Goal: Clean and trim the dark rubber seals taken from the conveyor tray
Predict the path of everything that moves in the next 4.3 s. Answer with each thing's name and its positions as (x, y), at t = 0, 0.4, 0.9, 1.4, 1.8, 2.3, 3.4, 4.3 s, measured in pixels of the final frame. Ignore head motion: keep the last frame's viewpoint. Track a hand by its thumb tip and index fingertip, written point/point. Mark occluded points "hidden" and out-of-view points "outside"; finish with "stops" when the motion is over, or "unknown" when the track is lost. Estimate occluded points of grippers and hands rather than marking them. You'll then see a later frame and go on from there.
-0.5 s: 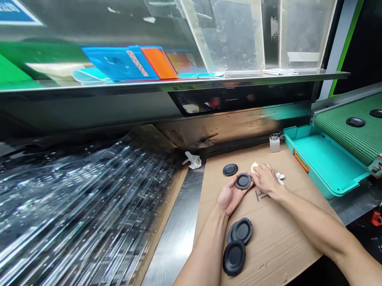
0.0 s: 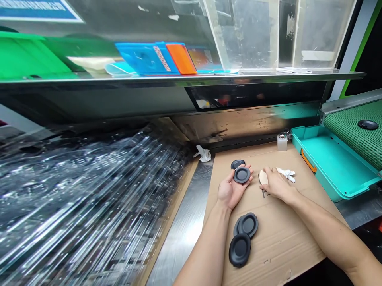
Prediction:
black oval rubber seal: (242, 175) (250, 175) (252, 178) (244, 177) (239, 173) (242, 174) (227, 172) (241, 164)
cream wiping pad: (263, 177) (255, 165) (257, 165) (261, 174) (262, 175) stops
left hand: (235, 170)/(243, 165) (246, 170)/(253, 165) (247, 172)/(256, 168) (239, 172)/(248, 165) (230, 169)/(248, 166) (235, 167)/(247, 165) (223, 162)/(225, 170) (244, 172)/(244, 162)
right hand: (262, 185)/(265, 174) (252, 172)/(256, 168) (252, 174)/(259, 169) (264, 168)/(267, 171) (266, 171)/(269, 175) (263, 175)/(268, 176) (258, 180)/(260, 174) (259, 180)/(261, 176)

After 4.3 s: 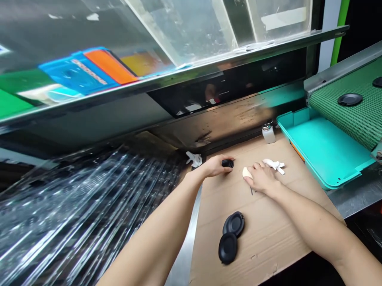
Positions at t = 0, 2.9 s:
black oval rubber seal: (227, 163) (217, 165)
black oval rubber seal: (227, 248) (219, 214)
black oval rubber seal: (236, 224) (218, 215)
left hand: (233, 170)/(234, 160) (227, 224)/(213, 198)

